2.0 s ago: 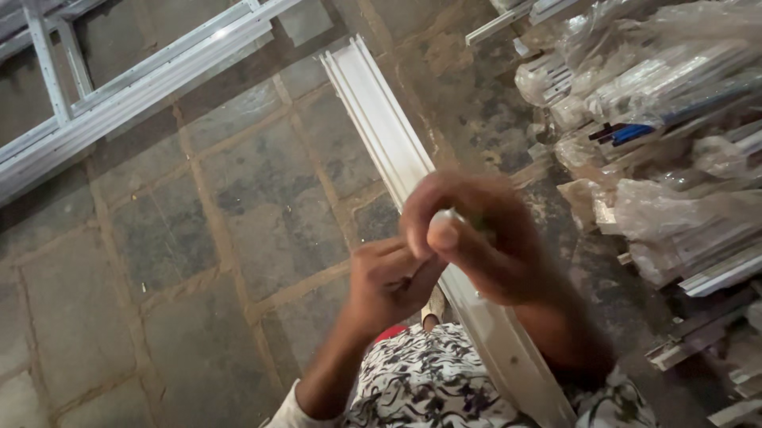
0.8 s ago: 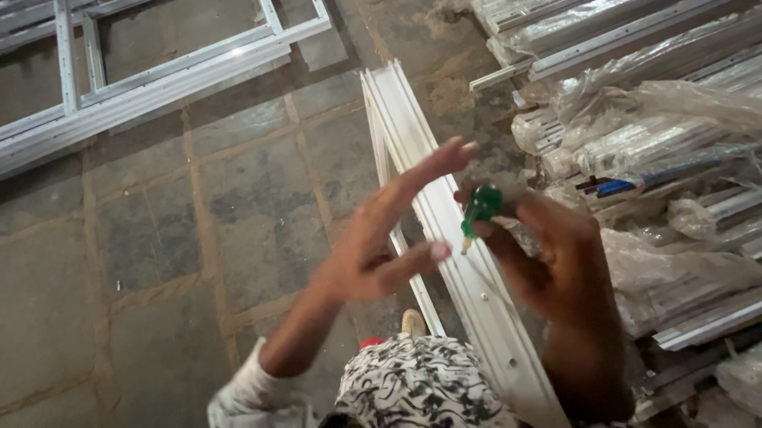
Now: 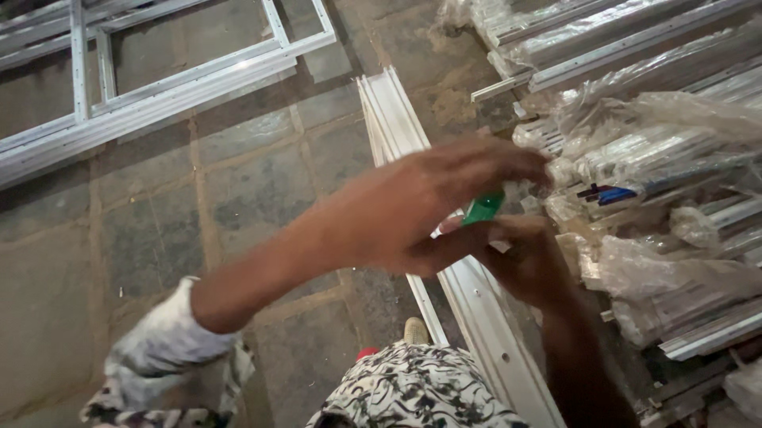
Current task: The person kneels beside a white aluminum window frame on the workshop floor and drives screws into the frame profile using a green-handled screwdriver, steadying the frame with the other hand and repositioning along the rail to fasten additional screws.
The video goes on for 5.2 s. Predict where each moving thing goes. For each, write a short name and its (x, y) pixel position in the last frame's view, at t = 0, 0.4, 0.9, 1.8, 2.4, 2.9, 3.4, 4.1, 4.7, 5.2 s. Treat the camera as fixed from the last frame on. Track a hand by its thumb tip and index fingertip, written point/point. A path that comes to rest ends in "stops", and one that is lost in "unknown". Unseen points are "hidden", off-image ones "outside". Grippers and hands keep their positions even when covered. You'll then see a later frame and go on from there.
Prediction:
green-handled screwdriver: (480, 212) (474, 191) (478, 200) (476, 194) (510, 209) (506, 197) (522, 202) (503, 198) (499, 203) (482, 222)
left hand: (491, 215)/(514, 193) (508, 210)/(529, 170) (480, 212)/(536, 195) (501, 214)/(511, 187) (530, 218)/(573, 171) (528, 220)/(553, 172) (536, 227)/(547, 165) (561, 237)/(544, 188) (489, 226)/(532, 171) (494, 261)/(527, 203)
right hand: (462, 242)/(453, 223) (462, 230)/(476, 234) (463, 236)/(460, 220) (460, 240)/(460, 230) (463, 248)/(476, 246) (466, 247)/(464, 241) (484, 240)/(488, 234) (470, 235)/(480, 230) (472, 245)/(471, 232) (458, 250)/(455, 233)

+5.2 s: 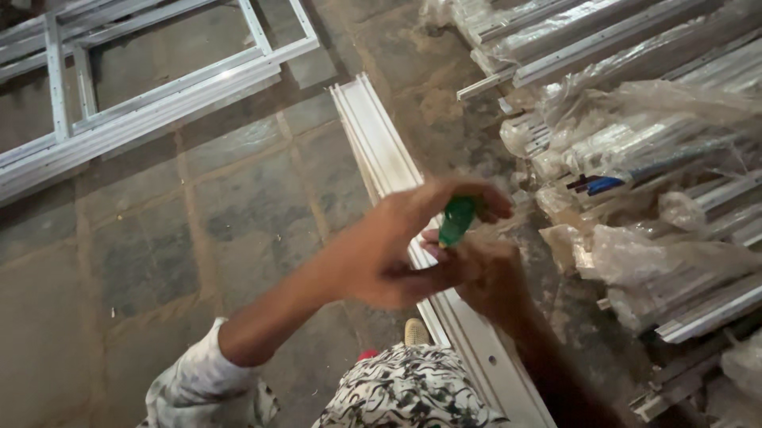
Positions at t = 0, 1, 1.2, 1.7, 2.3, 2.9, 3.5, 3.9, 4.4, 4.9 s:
green-handled screwdriver: (455, 222) (406, 221) (455, 228) (433, 220) (363, 216) (354, 223) (362, 209) (379, 194) (607, 328) (586, 335)
left hand: (465, 263)/(491, 202) (452, 226)/(415, 196) (441, 247)/(462, 193) (458, 239)/(428, 204) (390, 202)/(344, 201) (377, 208)/(343, 212) (380, 190)/(344, 196) (418, 195)/(373, 153) (644, 372)/(629, 299) (606, 372)/(590, 318)
right hand: (438, 251)/(433, 234) (429, 262)/(437, 255) (432, 256)/(435, 253) (427, 267)/(445, 267) (427, 269)/(423, 258) (478, 236)/(477, 225) (393, 115)/(395, 106) (470, 115)/(449, 106) (650, 354)/(632, 263) (622, 352)/(624, 283)

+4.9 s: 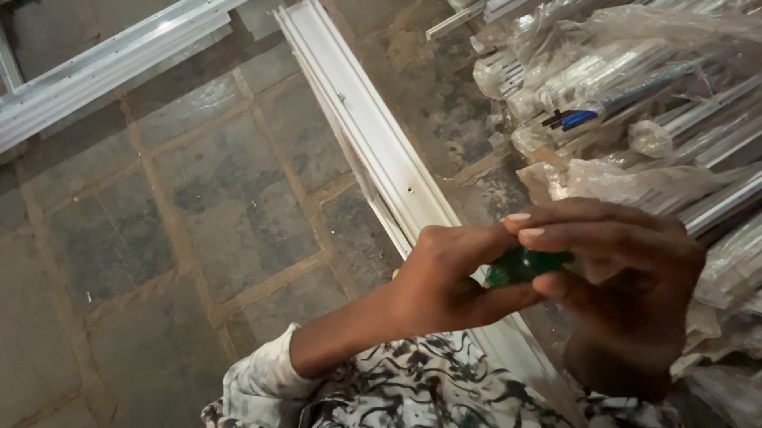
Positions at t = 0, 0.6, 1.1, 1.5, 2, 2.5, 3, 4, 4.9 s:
green-handled screwdriver: (519, 269) (542, 261) (506, 307) (497, 326) (482, 304) (469, 286) (472, 302) (435, 269) hidden
left hand: (537, 294)/(525, 256) (548, 296)/(555, 269) (521, 341)/(541, 321) (506, 354)/(534, 334) (468, 304)/(494, 289) (455, 296)/(469, 291) (478, 310)/(488, 300) (431, 278)/(437, 265) (435, 248)/(440, 228)
right hand: (540, 278)/(539, 228) (556, 275)/(582, 243) (595, 364)/(557, 366) (583, 400)/(576, 392) (549, 346)/(552, 341) (533, 316)/(520, 325) (594, 322)/(535, 331) (509, 270)/(480, 268) (455, 251)/(480, 255)

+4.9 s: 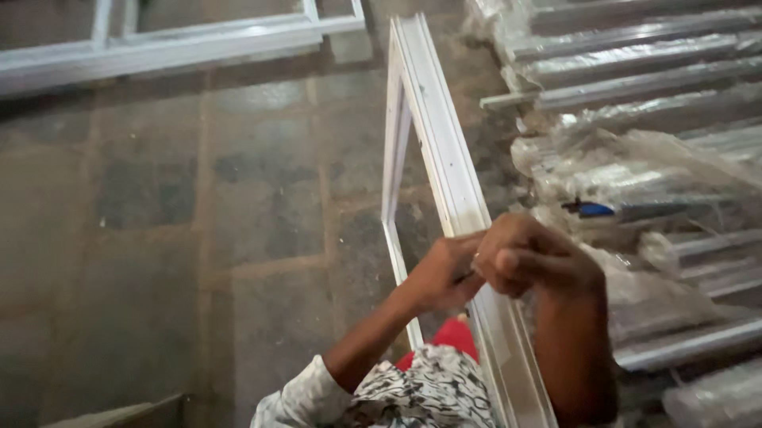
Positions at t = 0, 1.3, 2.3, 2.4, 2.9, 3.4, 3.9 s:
green-handled screwdriver: hidden hidden (530, 198) (523, 212) (495, 228) (515, 208) (508, 223)
left hand: (486, 270)/(497, 252) (465, 250)/(466, 245) (483, 285)/(480, 225) (470, 286)/(464, 232) (481, 282)/(485, 229) (493, 278)/(476, 227) (503, 274)/(478, 230)
right hand: (524, 263)/(537, 280) (497, 203)/(478, 229) (528, 183)/(536, 194) (520, 206)/(521, 206) (503, 240)/(510, 237) (537, 158)/(548, 196) (564, 159)/(564, 211)

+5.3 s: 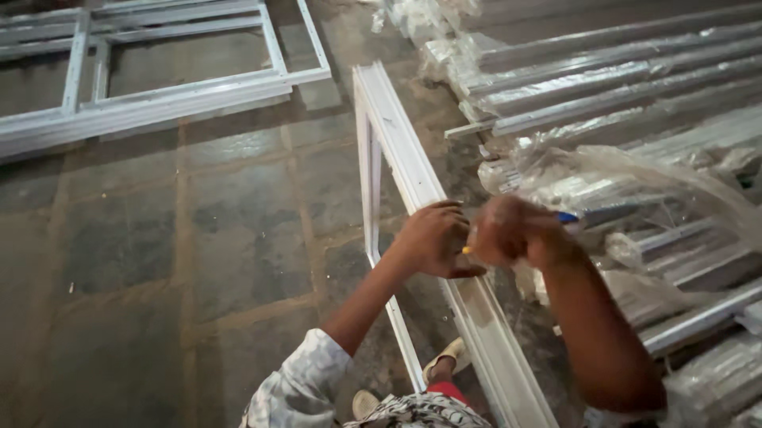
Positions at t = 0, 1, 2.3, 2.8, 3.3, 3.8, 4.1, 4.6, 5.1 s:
green-handled screwdriver: (474, 247) (481, 247) (460, 217) (465, 222) (474, 216) (490, 226) (479, 223) (495, 221) (467, 218)
left hand: (476, 274)/(468, 245) (474, 294)/(472, 266) (499, 203)/(486, 181) (503, 224)/(515, 206) (492, 216)/(505, 183) (496, 223)/(540, 196) (492, 235)/(508, 200) (499, 239)/(529, 184) (500, 226)/(483, 191)
right hand: (501, 216)/(508, 246) (547, 194)/(517, 201) (459, 261)/(465, 244) (454, 256)/(462, 245) (453, 249)/(460, 240) (455, 253)/(457, 247) (451, 254)/(451, 241) (459, 254)/(466, 247) (446, 263)/(454, 249)

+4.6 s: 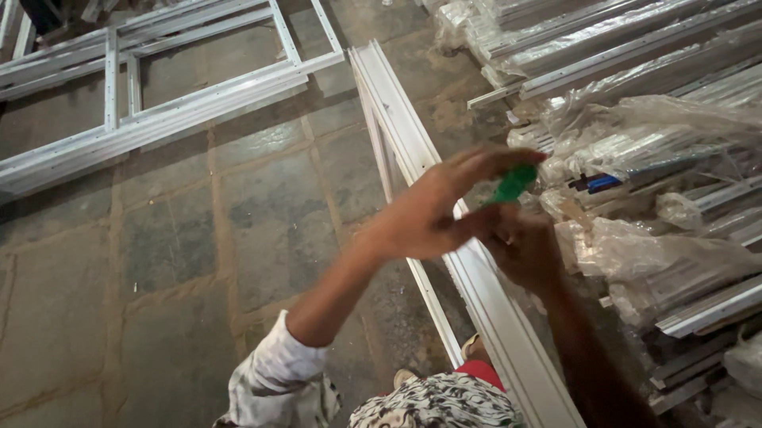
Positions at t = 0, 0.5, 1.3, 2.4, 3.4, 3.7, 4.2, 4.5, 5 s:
green-handled screwdriver: (508, 189) (477, 189) (487, 188) (464, 181) (464, 196) (479, 205) (477, 197) (475, 200) (473, 194)
left hand: (507, 209)/(532, 146) (509, 194)/(487, 159) (507, 189)/(496, 155) (470, 180)/(488, 153) (484, 206)/(478, 174) (502, 220)/(475, 203) (488, 208)/(472, 186) (482, 216)/(492, 190) (491, 204)/(478, 183)
right hand: (477, 227)/(485, 219) (463, 237)/(470, 222) (458, 227)/(474, 232) (449, 219)/(455, 217) (450, 236)/(455, 226) (454, 236)/(461, 230) (454, 232)/(459, 227) (456, 227)/(461, 227) (450, 222)/(456, 220)

